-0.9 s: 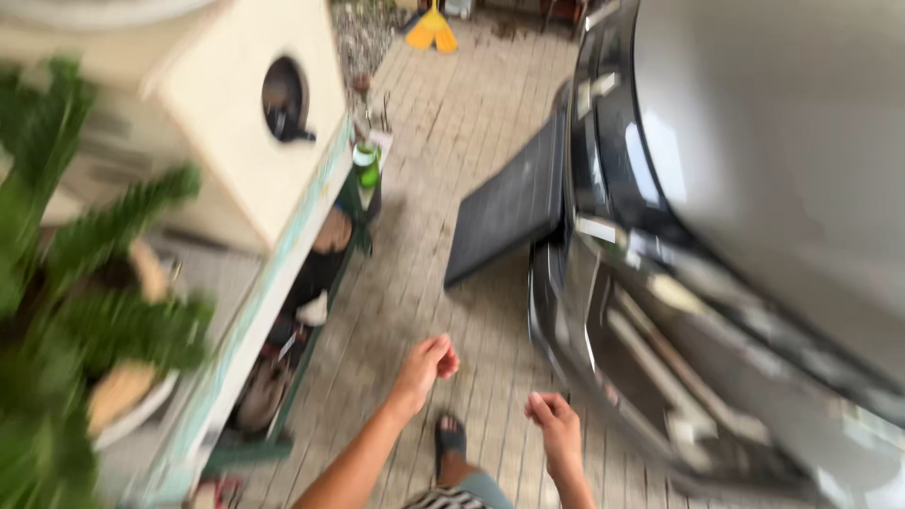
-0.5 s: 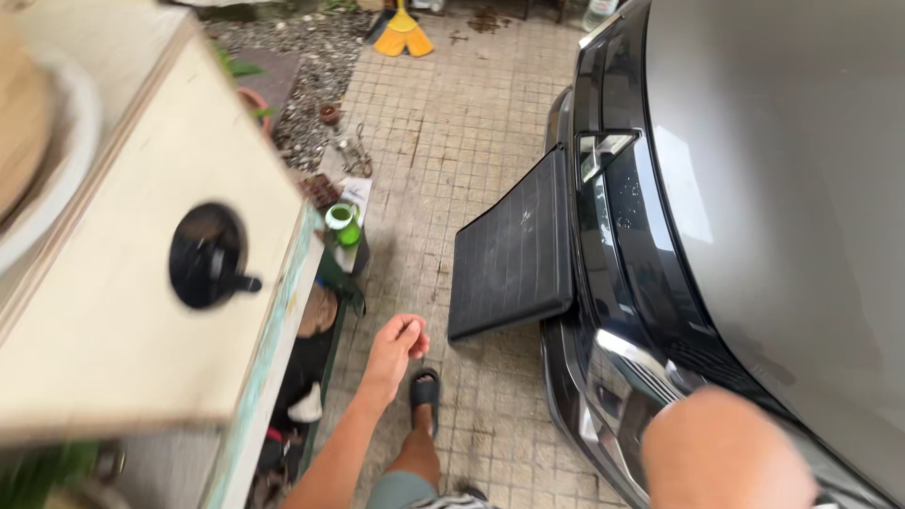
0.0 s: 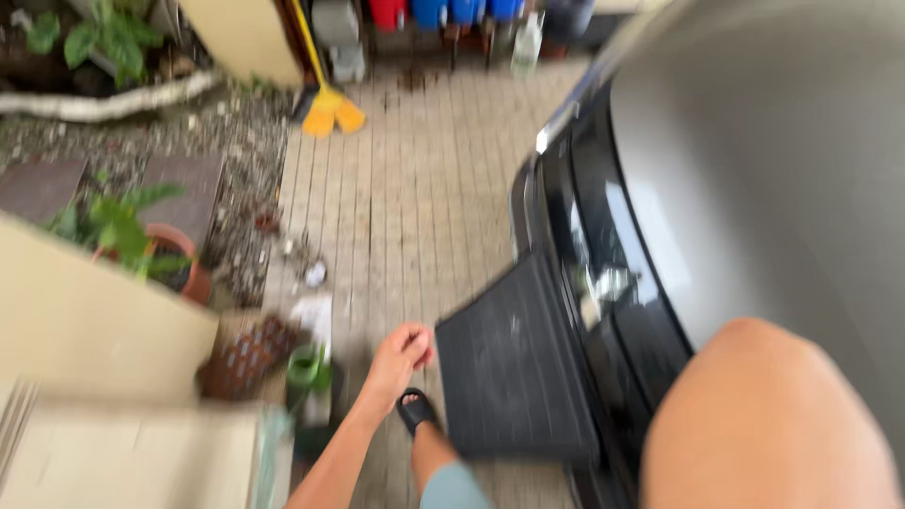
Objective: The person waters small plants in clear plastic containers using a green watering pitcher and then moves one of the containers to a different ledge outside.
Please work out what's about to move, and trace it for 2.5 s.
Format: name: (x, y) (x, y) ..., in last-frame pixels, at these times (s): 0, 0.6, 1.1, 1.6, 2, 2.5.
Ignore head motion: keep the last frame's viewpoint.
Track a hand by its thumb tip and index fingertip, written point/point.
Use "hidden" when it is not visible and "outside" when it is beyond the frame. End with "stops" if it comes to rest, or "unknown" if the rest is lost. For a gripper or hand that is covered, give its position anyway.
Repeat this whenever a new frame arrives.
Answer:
left hand: (420, 335)/(426, 335) (353, 179)/(354, 185) (339, 103)/(340, 108) (335, 155)/(334, 161) (365, 170)/(366, 185) (298, 197)/(289, 212)
right hand: (348, 467)/(324, 464) (348, 127)/(342, 114) (356, 107)/(357, 105) (353, 96)/(348, 96) (329, 123)/(323, 126) (291, 183)/(276, 188)

